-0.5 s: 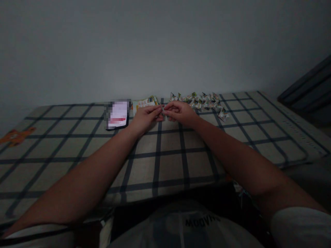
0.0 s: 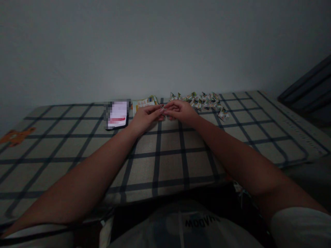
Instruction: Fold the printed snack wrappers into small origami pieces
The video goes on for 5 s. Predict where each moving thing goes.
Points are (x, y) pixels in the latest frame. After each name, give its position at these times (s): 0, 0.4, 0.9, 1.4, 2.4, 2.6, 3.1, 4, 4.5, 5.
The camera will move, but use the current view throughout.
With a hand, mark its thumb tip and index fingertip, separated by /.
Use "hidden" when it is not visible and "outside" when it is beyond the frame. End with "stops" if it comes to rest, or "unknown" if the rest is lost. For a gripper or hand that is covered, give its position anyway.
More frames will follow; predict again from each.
left hand: (166, 110)/(167, 112) (165, 113)/(165, 106) (164, 108)/(165, 107) (164, 111)/(160, 98) (165, 110)/(160, 115) (165, 112)/(160, 117) (163, 107)/(158, 111) (167, 112)/(164, 116) (165, 109)/(164, 112) (162, 106)/(162, 108)
right hand: (163, 113)/(164, 110) (165, 110)/(163, 107) (168, 112)/(165, 110) (163, 111)/(165, 115) (164, 113)/(172, 119) (165, 114)/(174, 118) (164, 111)/(170, 117) (164, 110)/(167, 111) (164, 108)/(167, 110) (166, 105)/(170, 108)

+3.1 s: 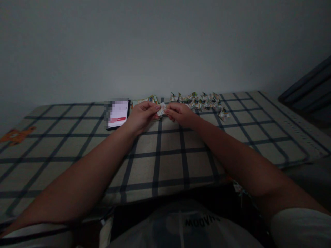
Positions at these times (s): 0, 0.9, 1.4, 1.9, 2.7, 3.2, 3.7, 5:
left hand: (163, 107)/(158, 110) (167, 112)/(164, 115) (165, 109)/(164, 112) (163, 106)/(162, 108) (160, 106)/(157, 104) (164, 115)/(163, 109) (163, 109)/(161, 105) (165, 109)/(163, 109)
right hand: (164, 111)/(170, 117) (164, 110)/(167, 111) (164, 108)/(168, 110) (166, 105)/(170, 107) (170, 105)/(172, 105) (171, 106)/(172, 105) (171, 102)/(174, 102) (166, 106)/(170, 107)

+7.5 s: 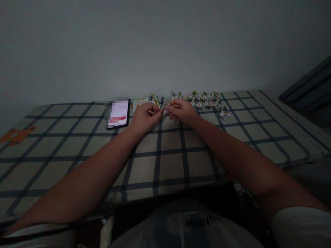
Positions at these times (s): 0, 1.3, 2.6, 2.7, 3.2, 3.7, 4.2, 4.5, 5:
left hand: (164, 112)/(159, 114) (169, 113)/(163, 111) (164, 115)/(163, 105) (163, 115)/(164, 105) (162, 116)/(164, 106) (163, 115)/(164, 106) (162, 114)/(164, 106) (162, 114)/(163, 106) (161, 113)/(161, 107)
right hand: (163, 107)/(167, 110) (167, 111)/(167, 109) (168, 114)/(166, 114) (169, 114)/(167, 114) (169, 114)/(167, 115) (169, 114)/(169, 115) (169, 114)/(169, 115) (169, 113)/(168, 114) (166, 111)/(167, 109)

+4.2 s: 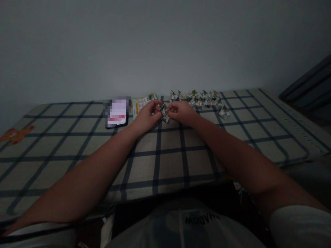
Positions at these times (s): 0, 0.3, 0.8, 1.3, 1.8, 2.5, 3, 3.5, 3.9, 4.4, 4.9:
small folded wrapper origami piece: (165, 114) (165, 114) (163, 112) (162, 109) (201, 113) (216, 111) stops
green printed square wrapper sheet: (143, 103) (143, 103) (143, 103) (143, 103) (143, 103) (143, 103) (149, 106) (147, 107) (154, 104) (160, 112) (164, 110)
left hand: (162, 113)/(163, 105) (162, 113)/(163, 105) (161, 112)/(160, 106) (160, 110)/(158, 106) (168, 119)/(170, 116) (164, 116)/(166, 112) (159, 117)/(153, 102) (159, 112)/(158, 113) (148, 100)/(150, 103) (157, 107)/(159, 110) (156, 106)/(157, 107)
right hand: (168, 113)/(168, 114) (168, 112)/(167, 114) (165, 111)/(166, 108) (164, 118)/(164, 118) (208, 120)/(206, 119) (221, 117)/(220, 115) (171, 118)/(173, 118) (163, 118)/(164, 119) (163, 109)/(163, 101) (162, 112)/(161, 99) (162, 112)/(161, 105)

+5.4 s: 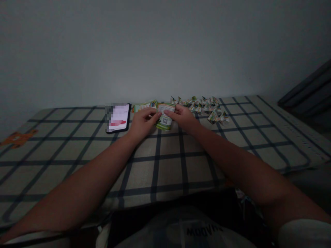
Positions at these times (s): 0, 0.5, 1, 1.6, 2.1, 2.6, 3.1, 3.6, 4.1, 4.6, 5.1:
left hand: (162, 114)/(160, 117) (163, 115)/(161, 119) (165, 116)/(163, 120) (162, 112)/(163, 114) (163, 112)/(162, 115) (161, 113)/(162, 115) (158, 111)/(160, 114) (158, 112)/(160, 113) (157, 109)/(158, 110) (163, 114)/(161, 118) (161, 112)/(159, 115)
right hand: (163, 112)/(163, 111) (165, 110)/(168, 110) (166, 111)/(167, 109) (167, 109)/(170, 113) (166, 109)/(172, 114) (166, 109)/(172, 114) (167, 107)/(171, 111) (170, 103)/(172, 109) (166, 109)/(171, 114) (169, 105)/(174, 110) (168, 107)/(171, 112)

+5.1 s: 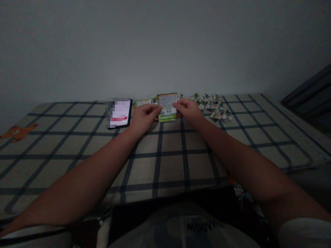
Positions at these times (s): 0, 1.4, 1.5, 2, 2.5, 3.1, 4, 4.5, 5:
green printed square wrapper sheet: (168, 107) (167, 105) (166, 105) (164, 103) (163, 102) (162, 102) (164, 108) (165, 111) (164, 115)
left hand: (163, 109)/(161, 112) (166, 111)/(163, 119) (165, 111)/(162, 119) (164, 109)/(160, 118) (163, 108)/(161, 115) (162, 108)/(161, 114) (164, 108)/(164, 111) (165, 111)/(163, 115) (164, 110)/(163, 114)
right hand: (170, 103)/(173, 108) (169, 107)/(170, 110) (169, 106)/(169, 110) (167, 109)/(170, 112) (167, 111)/(170, 113) (167, 113)/(172, 113) (167, 113)/(172, 115) (168, 110)/(172, 113) (168, 109)/(173, 111)

